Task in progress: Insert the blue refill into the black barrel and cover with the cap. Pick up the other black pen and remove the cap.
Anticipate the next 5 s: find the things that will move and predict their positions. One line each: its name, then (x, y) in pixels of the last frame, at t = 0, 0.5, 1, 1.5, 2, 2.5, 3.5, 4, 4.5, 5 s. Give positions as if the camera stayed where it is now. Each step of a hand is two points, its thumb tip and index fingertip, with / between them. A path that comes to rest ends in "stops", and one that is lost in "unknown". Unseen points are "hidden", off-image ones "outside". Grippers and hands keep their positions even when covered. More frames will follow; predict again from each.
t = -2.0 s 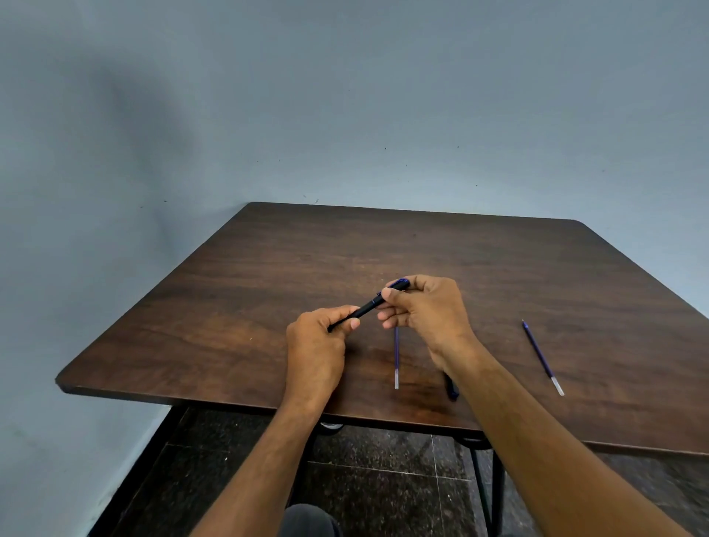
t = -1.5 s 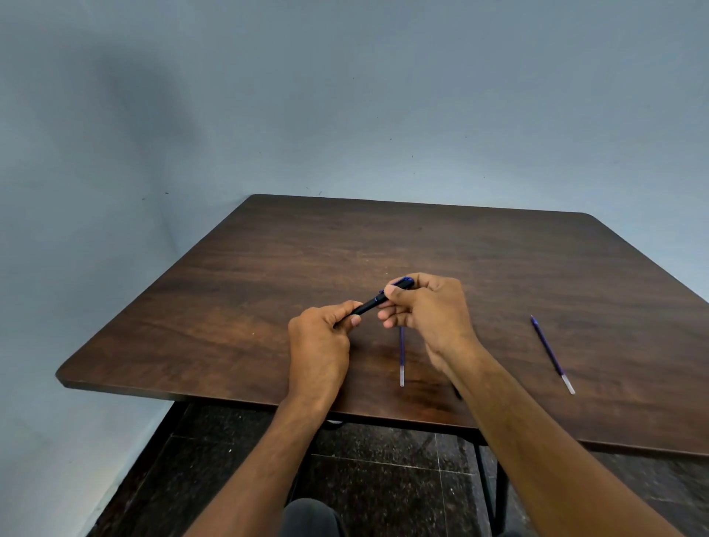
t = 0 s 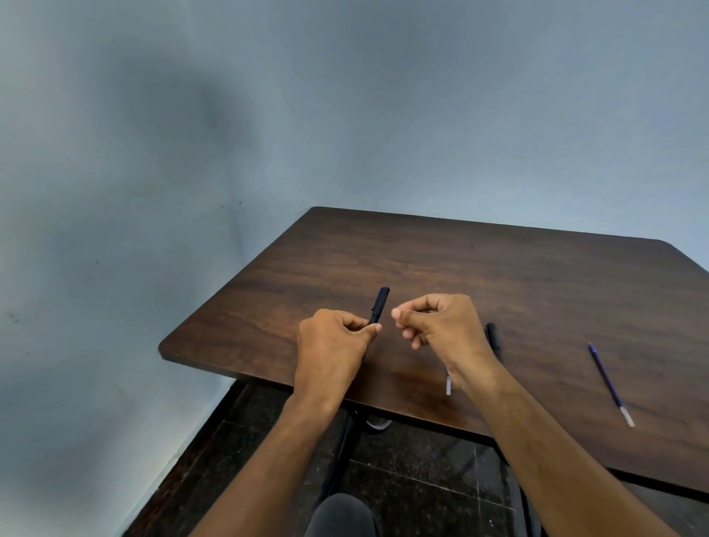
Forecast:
black capped pen: (374, 313) (354, 322) (357, 322) (362, 313) (354, 343) stops
black pen barrel: (495, 348) (495, 348) (495, 348) (495, 348) (495, 348) (526, 377) (534, 377) (520, 357) (508, 338) (506, 343)
black pen cap with blue clip: (491, 332) (491, 332) (491, 332) (491, 332) (494, 333) (497, 333) (470, 313) (448, 312) stops
left hand: (382, 322)/(375, 324) (358, 324)/(353, 331) (361, 327)/(355, 332) (367, 318)/(366, 318) (447, 333)/(448, 332) (457, 326)/(457, 324) (461, 316)/(462, 329) (442, 319)/(450, 328) stops
right hand: (396, 313)/(398, 317) (371, 324)/(375, 328) (375, 328)/(378, 332) (403, 323)/(407, 328) (478, 321)/(481, 329) (480, 341)/(511, 350) (459, 338)/(480, 351) (450, 322)/(445, 335) (448, 322)/(442, 338) (447, 323)/(437, 330)

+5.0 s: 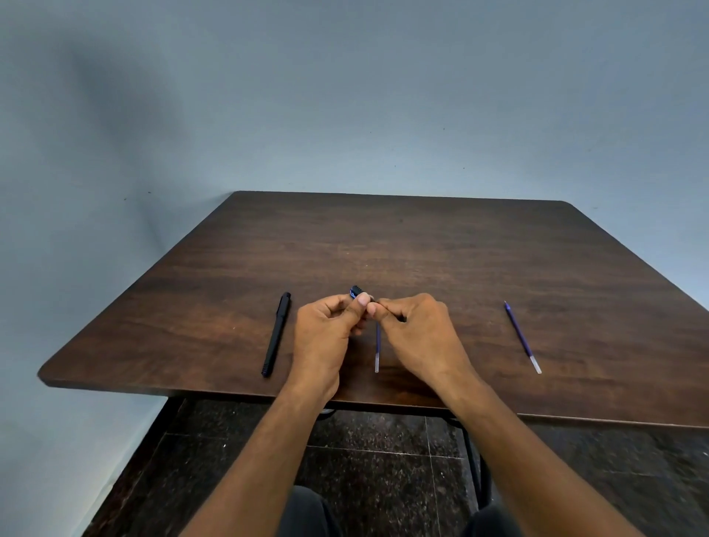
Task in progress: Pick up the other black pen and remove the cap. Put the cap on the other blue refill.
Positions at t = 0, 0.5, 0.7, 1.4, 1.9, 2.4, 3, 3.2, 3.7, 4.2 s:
black pen barrel: (399, 318) (427, 315) (465, 317) (478, 334) (465, 322) (449, 319) (439, 329) stops
black pen cap with blue clip: (358, 292) (370, 288) (400, 302) (422, 321) (422, 312) stops
black and blue pen grip tip: hidden (407, 305) (433, 295) (439, 307) (423, 300) (390, 297) (384, 299) (388, 297) (387, 299) (382, 301)
left hand: (366, 297)/(373, 302) (364, 283)/(370, 296) (392, 291)/(389, 308) (417, 305)/(403, 306) (407, 288)/(412, 285) (389, 295)/(398, 290) (393, 293)/(390, 305) (387, 311)/(393, 288) (389, 302)/(395, 289) (390, 298)/(390, 300)
right hand: (369, 301)/(361, 309) (421, 303)/(430, 342) (446, 305)/(443, 335) (450, 322)/(441, 341) (429, 317)/(423, 331) (407, 310)/(405, 332) (401, 313)/(394, 317) (405, 312)/(398, 319) (403, 316)/(395, 320) (400, 319)/(392, 321)

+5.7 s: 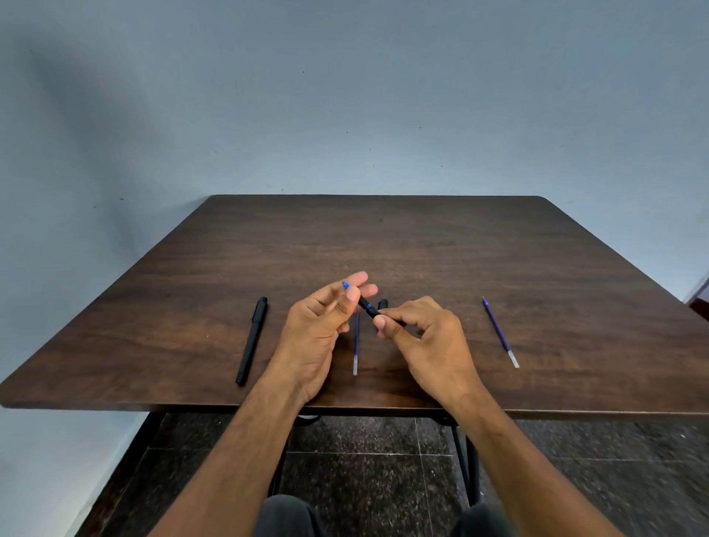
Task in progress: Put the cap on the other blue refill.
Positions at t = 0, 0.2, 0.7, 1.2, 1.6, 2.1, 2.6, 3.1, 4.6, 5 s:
black pen barrel: (393, 324) (393, 342) (395, 342) (388, 318) (397, 323) (398, 321) (397, 324) (402, 328) (404, 302) (406, 301)
black and blue pen grip tip: (357, 296) (357, 298) (358, 299) (356, 295) (349, 299) (354, 295) (350, 292) (342, 289) (363, 302) (382, 330)
blue pen refill: hidden hidden hidden hidden hidden hidden hidden (366, 307) (385, 280) (389, 278)
left hand: (361, 292)/(369, 283) (361, 296)/(371, 283) (353, 295)/(368, 277) (359, 300)/(370, 281) (360, 293)/(360, 298) (365, 294)/(366, 280) (356, 292)/(362, 284) (350, 289)/(355, 287) (368, 301)/(357, 292) (390, 335)/(376, 324)
right hand: (376, 320)/(373, 324) (376, 321)/(375, 338) (376, 319)/(373, 337) (380, 319)/(376, 304) (377, 322)/(375, 305) (382, 320)/(381, 302) (379, 319)/(374, 288) (383, 324)/(372, 297) (404, 306)/(402, 289) (406, 307)/(405, 291)

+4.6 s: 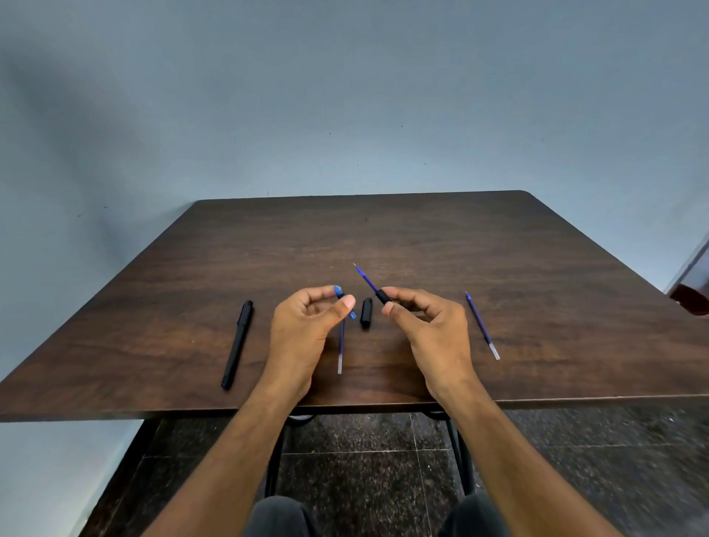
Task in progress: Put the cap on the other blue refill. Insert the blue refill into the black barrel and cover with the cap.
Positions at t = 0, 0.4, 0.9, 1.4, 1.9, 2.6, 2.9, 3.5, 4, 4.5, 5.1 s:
black pen barrel: (385, 300) (388, 299) (398, 325) (381, 312) (374, 314) (385, 315) (418, 321) (433, 325) (429, 324) (370, 309) (312, 317)
black and blue pen grip tip: (346, 302) (366, 329) hidden hidden hidden (358, 342) stops
blue pen refill: (367, 279) (370, 278) (374, 276) (397, 275) (413, 280) (471, 270) (482, 323) (482, 331) (483, 329) stops
left hand: (351, 301)/(340, 292) (374, 333)/(361, 323) (377, 324)/(360, 316) (389, 319)/(380, 300) (377, 322)/(376, 305) (391, 319)/(391, 315) (421, 322)/(423, 315) (438, 325)/(437, 316) (434, 325)/(433, 318) (372, 314)/(372, 304) (316, 317)/(316, 305)
right hand: (386, 304)/(383, 287) (388, 305)/(386, 289) (386, 304)/(386, 293) (385, 304)/(388, 298) (400, 291)/(394, 296) (475, 253)/(472, 265) (474, 304)/(481, 320) (461, 314)/(478, 322) (464, 313)/(477, 320) (419, 299)/(429, 310) (342, 318)/(350, 318)

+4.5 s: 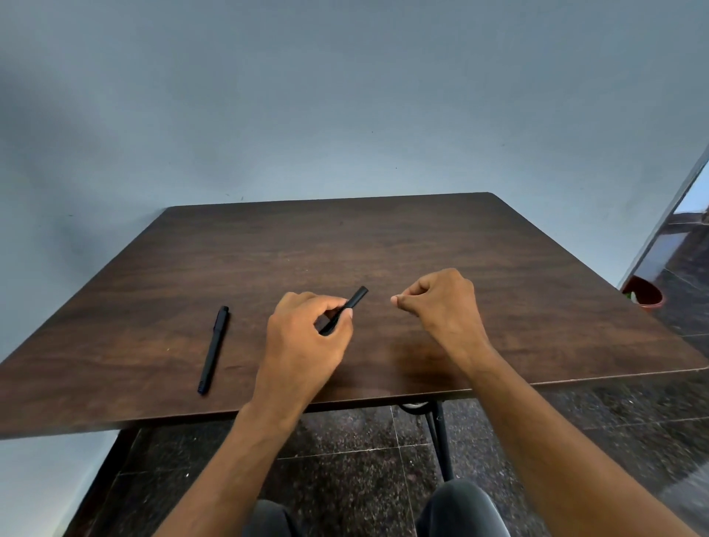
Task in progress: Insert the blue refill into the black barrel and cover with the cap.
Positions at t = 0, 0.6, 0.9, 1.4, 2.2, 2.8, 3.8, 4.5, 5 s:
black pen barrel: (343, 310) (287, 319) (288, 319) (287, 316) (292, 329) (294, 332) (293, 329) (289, 328) (287, 329)
blue pen refill: (317, 338) (317, 338) (317, 338) (318, 354) (351, 301) (361, 291) (328, 308) (324, 309) (323, 310)
left hand: (346, 314)/(345, 305) (291, 319)/(291, 308) (291, 321)/(290, 310) (288, 320)/(286, 308) (301, 333)/(298, 320) (303, 339)/(301, 321) (301, 335)/(300, 320) (295, 334)/(294, 320) (293, 336)/(291, 321)
right hand: (391, 299)/(400, 309) (318, 319)/(326, 319) (322, 317)/(326, 314) (303, 317)/(316, 315) (350, 293)/(353, 303) (363, 285)/(361, 292) (336, 296)/(336, 302) (326, 303)/(330, 303) (338, 317)/(352, 333)

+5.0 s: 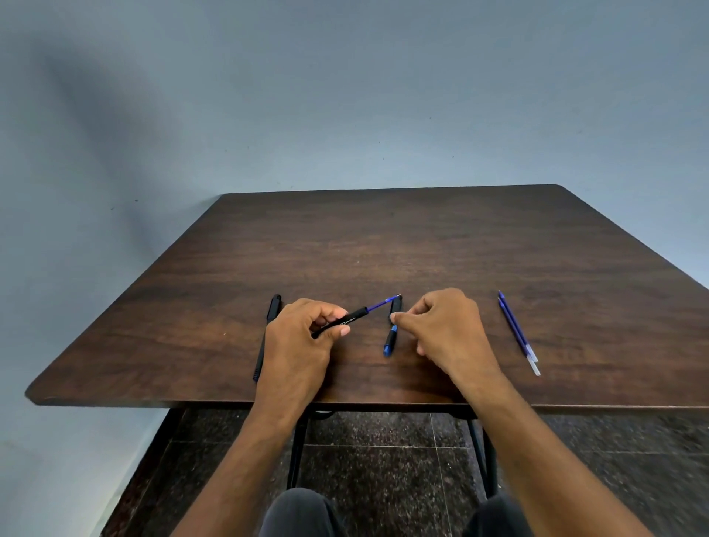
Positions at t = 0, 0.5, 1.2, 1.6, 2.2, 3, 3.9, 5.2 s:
black and blue pen grip tip: (390, 341) (396, 334) (422, 289) (419, 291) (388, 301) (388, 305) stops
right hand: (392, 313)/(408, 331) (394, 334)/(406, 347) (414, 291)/(408, 293) (413, 295)/(405, 294) (381, 306)/(376, 302) (378, 307)/(375, 313) (374, 306)/(377, 313) (375, 314)/(377, 311)

